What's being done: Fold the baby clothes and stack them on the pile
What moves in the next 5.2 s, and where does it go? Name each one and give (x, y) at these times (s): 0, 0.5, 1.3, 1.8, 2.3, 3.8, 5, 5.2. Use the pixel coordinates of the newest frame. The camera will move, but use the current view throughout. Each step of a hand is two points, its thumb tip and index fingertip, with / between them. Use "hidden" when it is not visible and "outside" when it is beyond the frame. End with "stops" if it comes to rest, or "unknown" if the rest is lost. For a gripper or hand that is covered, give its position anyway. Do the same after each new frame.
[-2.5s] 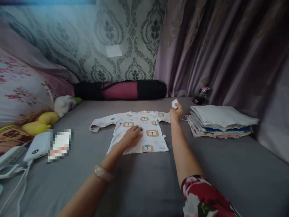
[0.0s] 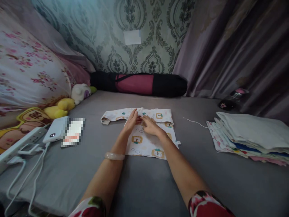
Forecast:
left hand: (137, 110)/(137, 109) (140, 113)/(141, 111) (136, 117)/(137, 115) (137, 117)/(139, 114) (137, 120)/(138, 118) (135, 115)/(134, 109) (142, 121)/(143, 116) (142, 121)/(143, 116)
right hand: (145, 126)/(139, 118) (173, 109)/(170, 106) (159, 117)/(165, 113) (157, 114)/(161, 109) (156, 114)/(161, 109) (135, 113)/(137, 109) (149, 115)/(151, 110) (154, 115)/(157, 110)

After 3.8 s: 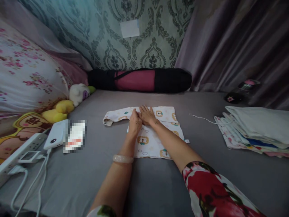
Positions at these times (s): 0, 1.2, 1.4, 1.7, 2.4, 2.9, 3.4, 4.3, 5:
left hand: (138, 115)/(137, 108) (146, 120)/(146, 115) (146, 120)/(146, 115) (146, 120)/(146, 115) (122, 110)/(122, 111) (118, 116)/(120, 123) (113, 115)/(114, 117) (108, 104)/(109, 101) (120, 100)/(118, 93)
right hand: (138, 112)/(140, 108) (153, 114)/(154, 108) (158, 113)/(160, 108) (160, 114)/(163, 108) (164, 112)/(167, 107) (164, 113)/(168, 108) (147, 113)/(147, 107) (133, 114)/(133, 110) (130, 113)/(134, 106)

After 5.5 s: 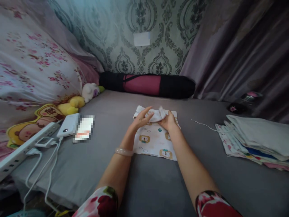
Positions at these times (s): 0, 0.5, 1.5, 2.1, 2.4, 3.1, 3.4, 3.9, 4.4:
left hand: (151, 112)/(152, 106) (137, 117)/(138, 109) (141, 110)/(138, 113) (140, 109)/(138, 110) (140, 109)/(138, 110) (156, 117)/(156, 112) (155, 116)/(155, 111) (147, 114)/(145, 110) (149, 114)/(148, 109)
right hand: (169, 110)/(160, 109) (163, 115)/(163, 109) (169, 113)/(167, 108) (156, 117)/(156, 113) (156, 118)/(156, 113) (160, 116)/(161, 112) (160, 117)/(161, 112) (165, 116)/(169, 112) (164, 115)/(169, 112)

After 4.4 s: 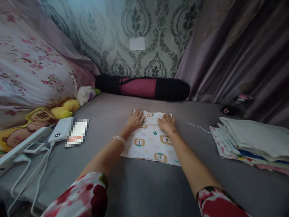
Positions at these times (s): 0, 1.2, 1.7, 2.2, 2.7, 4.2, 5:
left hand: (145, 117)/(143, 112) (146, 120)/(146, 114) (148, 125)/(147, 118) (147, 127)/(146, 120) (136, 132)/(137, 124) (147, 161)/(148, 161) (136, 153)/(139, 150)
right hand: (160, 118)/(164, 115) (157, 118)/(158, 113) (152, 126)/(151, 120) (152, 128)/(152, 121) (168, 139)/(166, 130) (157, 162)/(152, 159) (172, 151)/(164, 146)

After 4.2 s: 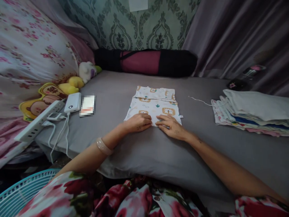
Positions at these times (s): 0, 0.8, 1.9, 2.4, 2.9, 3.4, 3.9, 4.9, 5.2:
left hand: (151, 125)/(152, 126) (141, 120)/(144, 119) (131, 117)/(133, 118) (135, 101)/(136, 102) (137, 95)/(138, 95) (137, 93)/(137, 94) (136, 93)/(135, 92) (152, 101)/(152, 95) (150, 100)/(148, 94)
right hand: (160, 126)/(155, 125) (173, 119)/(166, 116) (185, 124)/(176, 122) (180, 105)/(179, 107) (179, 98)/(177, 99) (178, 98)/(178, 99) (180, 98)/(179, 98) (154, 102)/(153, 95) (157, 101)/(159, 95)

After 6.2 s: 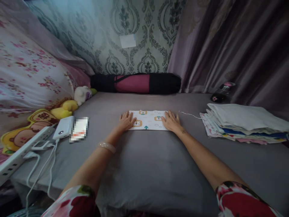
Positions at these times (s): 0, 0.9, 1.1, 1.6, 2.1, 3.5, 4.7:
left hand: (135, 118)/(134, 113) (143, 118)/(141, 113) (148, 118)/(146, 113) (149, 119)/(147, 113) (135, 120)/(134, 116) (125, 119)/(127, 116) (121, 115)/(125, 115)
right hand: (162, 117)/(165, 112) (156, 117)/(157, 112) (153, 117)/(154, 112) (152, 118)/(153, 113) (144, 117)/(145, 112) (136, 117)/(138, 112) (126, 118)/(127, 114)

